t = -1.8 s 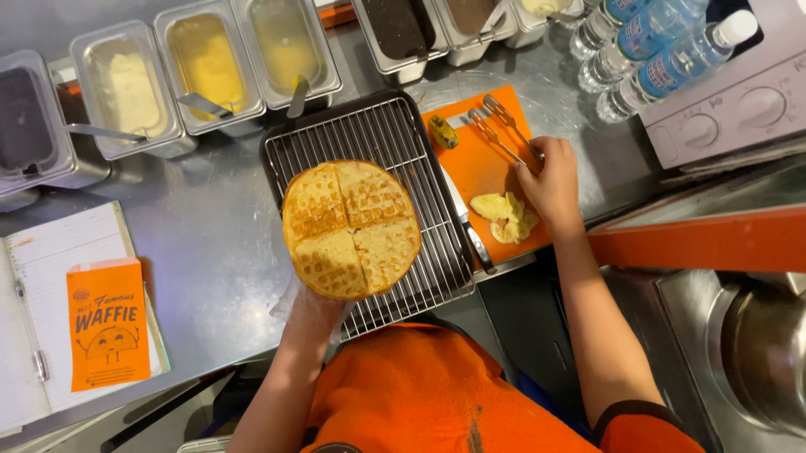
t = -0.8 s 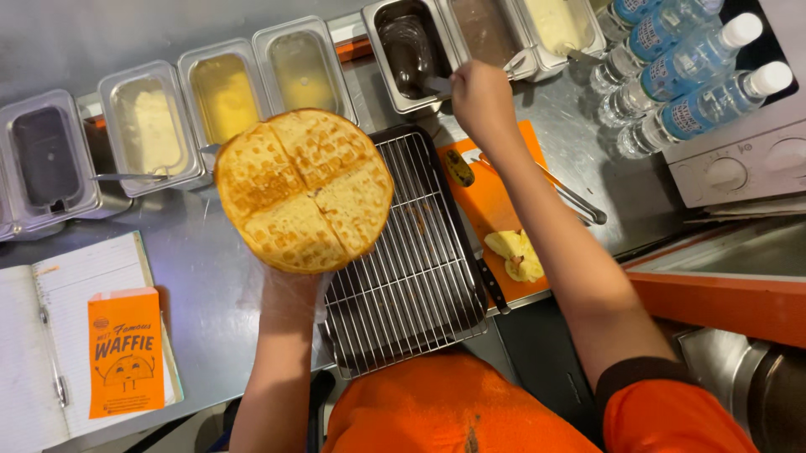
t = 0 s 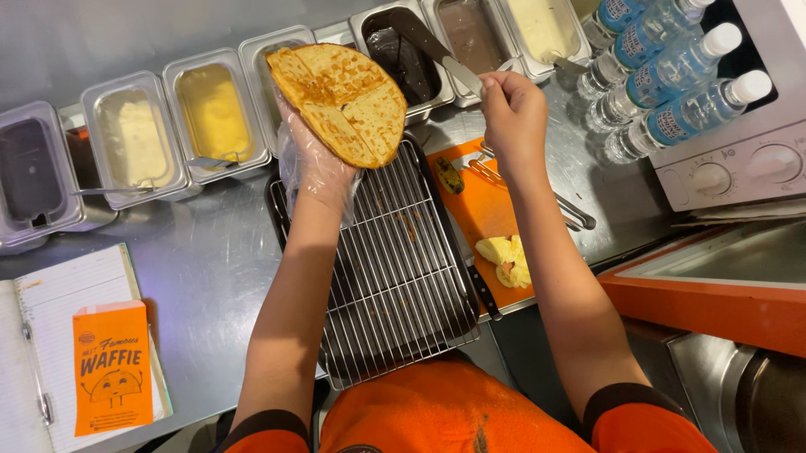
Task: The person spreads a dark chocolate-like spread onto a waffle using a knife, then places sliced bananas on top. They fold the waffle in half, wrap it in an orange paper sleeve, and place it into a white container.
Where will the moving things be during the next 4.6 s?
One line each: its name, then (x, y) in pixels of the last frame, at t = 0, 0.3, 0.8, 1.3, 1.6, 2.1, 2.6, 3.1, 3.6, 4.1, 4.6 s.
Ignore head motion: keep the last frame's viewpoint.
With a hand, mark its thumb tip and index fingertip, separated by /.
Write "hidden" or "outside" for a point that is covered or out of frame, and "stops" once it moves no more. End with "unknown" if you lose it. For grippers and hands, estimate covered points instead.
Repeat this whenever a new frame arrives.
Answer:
round waffle: (340, 103) (347, 100) (350, 116) (372, 237) (381, 247) (392, 240) stops
chocolate spreading knife: (443, 58) (426, 66) (397, 119) (453, 259) (440, 257) (448, 245) (443, 232) (436, 268) (422, 296) (454, 287) (469, 273)
left hand: (274, 93)/(325, 66) (281, 88)/(329, 60) (280, 110)/(327, 80) (312, 178)/(371, 179) (372, 220)/(354, 194) (377, 209)/(379, 185) (380, 206)/(382, 181) (380, 206)/(377, 178) (379, 205)/(379, 178) stops
right hand: (488, 79)/(475, 84) (476, 87)/(466, 90) (442, 167)/(431, 145) (487, 294)/(485, 279) (467, 280)/(461, 265) (479, 271)/(469, 255) (467, 260)/(461, 248) (465, 289)/(457, 271) (459, 327)/(446, 305) (490, 323)/(477, 296) (496, 309)/(491, 291)

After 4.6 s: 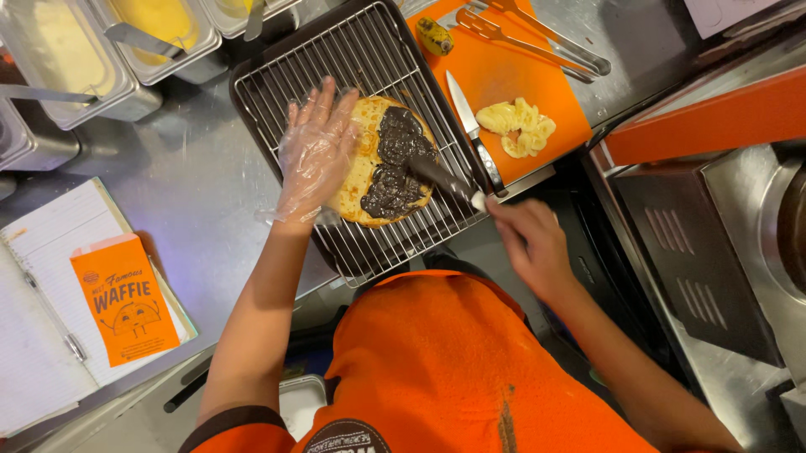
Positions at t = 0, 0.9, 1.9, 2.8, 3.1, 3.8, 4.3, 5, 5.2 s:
round waffle: (379, 161) (379, 161) (379, 161) (371, 159) (364, 152) (362, 145) stops
chocolate spreading knife: (462, 189) (436, 175) (478, 210) hidden hidden hidden hidden hidden hidden
black-handled kitchen knife: (474, 133) (474, 133) (474, 133) (474, 133) (474, 133) (460, 139) (470, 154) (533, 218) (531, 205)
left hand: (355, 126)/(353, 89) (355, 122)/(351, 88) (356, 128)/(355, 92) (350, 110)/(339, 96) (316, 113)/(308, 104) (314, 137)/(305, 120) (380, 125)/(376, 107) (504, 133)/(513, 122) (506, 146)/(515, 138)
right hand: (500, 223)/(491, 204) (474, 195)/(465, 177) (523, 242)/(501, 217) unknown

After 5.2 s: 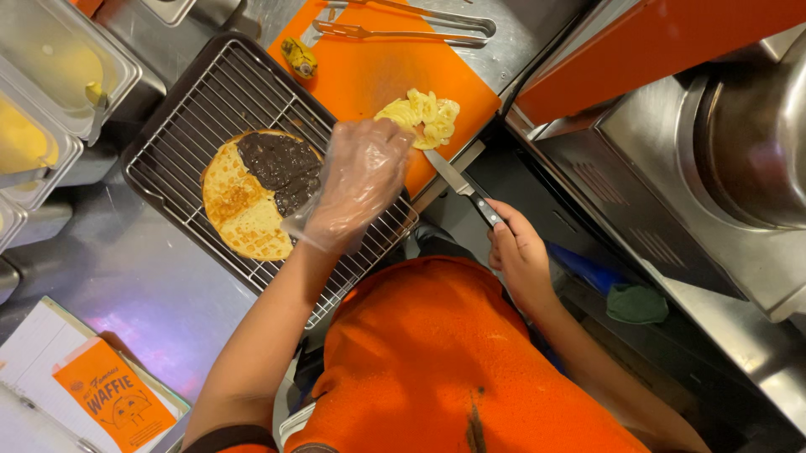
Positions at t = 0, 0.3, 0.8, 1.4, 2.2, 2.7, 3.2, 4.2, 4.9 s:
black-handled kitchen knife: (467, 190) (472, 191) (453, 191) (460, 180) (468, 167) (341, 171) (329, 165) (351, 179) (460, 168)
banana slice: hidden hidden hidden hidden (367, 109) (269, 148) (258, 155) (260, 148) (260, 148)
left hand: (402, 153)/(407, 141) (397, 147)/(405, 136) (229, 153)/(223, 158) (365, 125)/(361, 106) (356, 122)/(358, 122) (260, 153)/(252, 148) (234, 164)/(237, 156) (235, 171)/(238, 167) (383, 143)/(386, 122)
right hand: (497, 227)/(482, 208) (505, 225)/(489, 205) (493, 222)/(476, 206) (492, 216)/(479, 197) (503, 206)/(490, 183) (390, 186)/(372, 168) (367, 177)/(348, 156) (396, 192)/(378, 172) (493, 199)/(480, 181)

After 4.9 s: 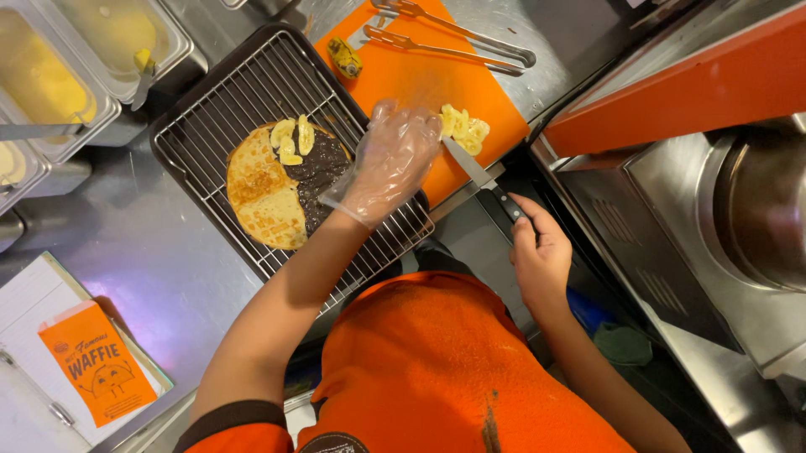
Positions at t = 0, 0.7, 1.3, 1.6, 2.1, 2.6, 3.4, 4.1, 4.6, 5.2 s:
black-handled kitchen knife: (490, 185) (445, 190) (381, 172) (379, 170) (378, 177) (488, 189) (484, 191) (488, 192) (496, 192) (454, 205)
banana slice: (443, 123) (330, 144) (322, 153) stops
banana slice: hidden hidden hidden hidden hidden (439, 132) (339, 155) (340, 164) (341, 171) (341, 171)
banana slice: hidden hidden hidden hidden hidden hidden hidden (437, 128) (443, 126) (347, 197)
left hand: (422, 148)/(429, 128) (328, 144)/(317, 143) (308, 149)/(303, 151) (294, 160)/(285, 157) (281, 155)/(278, 157) (416, 145)/(430, 123) (335, 152)/(344, 141) (393, 140)/(399, 132) (432, 120)/(436, 112) (336, 195)/(339, 192)
right hand: (519, 221)/(508, 202) (487, 218)/(474, 195) (422, 189)/(409, 168) (418, 190)/(405, 166) (421, 199)/(405, 175) (518, 224)/(508, 205) (521, 225)/(509, 203) (517, 227)/(506, 208) (524, 230)/(516, 207) (490, 235)/(476, 213)

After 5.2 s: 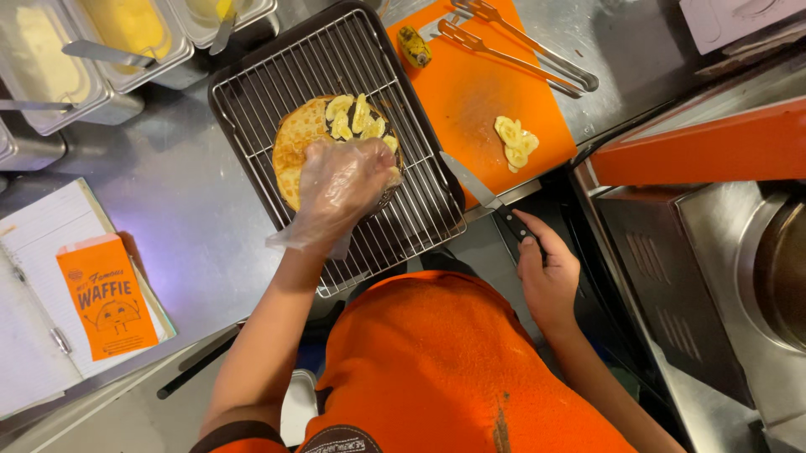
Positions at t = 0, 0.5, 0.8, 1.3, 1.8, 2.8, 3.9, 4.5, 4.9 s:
black-handled kitchen knife: (494, 204) (531, 210) (537, 197) (548, 205) (472, 213) (423, 216) (408, 208) (484, 220) (573, 227)
banana slice: hidden (514, 129) (522, 131) (508, 118) (358, 180) (368, 180) stops
left hand: (384, 171)/(386, 169) (444, 132)/(472, 114) (499, 134)/(524, 125) (499, 120)/(488, 126) (356, 181)/(345, 182) (337, 200)/(337, 209) (328, 191)/(325, 194) (340, 198)/(339, 203) (480, 175)/(499, 162)
right hand: (524, 240)/(514, 216) (551, 248)/(544, 227) (553, 239)/(548, 217) (567, 246)/(563, 223) (514, 245)/(505, 217) (461, 240)/(447, 212) (452, 232)/(435, 205) (525, 254)/(519, 230) (590, 266)/(587, 244)

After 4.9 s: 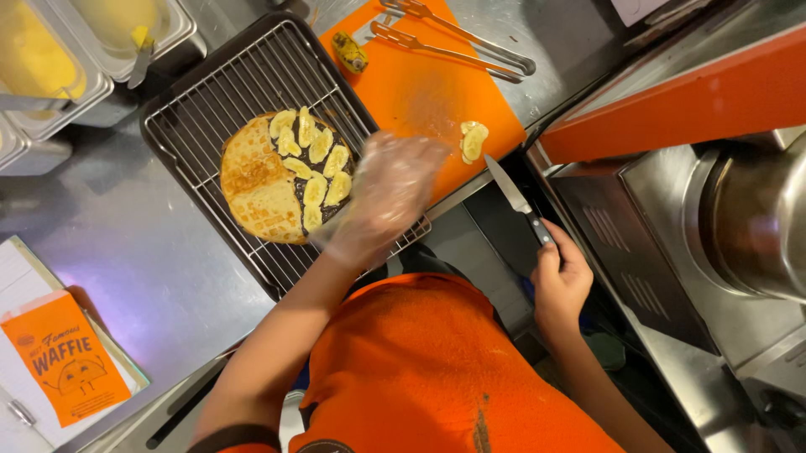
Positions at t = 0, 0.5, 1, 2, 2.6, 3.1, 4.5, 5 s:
black-handled kitchen knife: (525, 209) (524, 198) (526, 193) (525, 196) (518, 185) (518, 171) (496, 205) (499, 195)
banana slice: (474, 143) hidden hidden hidden (469, 139) (456, 124) (323, 212) (333, 213)
left hand: (422, 170)/(438, 155) (473, 143)/(476, 133) (470, 129)/(463, 136) (463, 143)/(459, 123) (458, 142)/(463, 130) (479, 131)/(459, 100) (321, 214)/(326, 203) (445, 162)/(450, 147)
right hand: (546, 244)/(541, 224) (548, 236)/(542, 212) (549, 232)/(543, 207) (543, 231)/(539, 210) (537, 218)/(532, 197) (540, 209)/(532, 186) (518, 238)/(510, 215) (522, 233)/(517, 209)

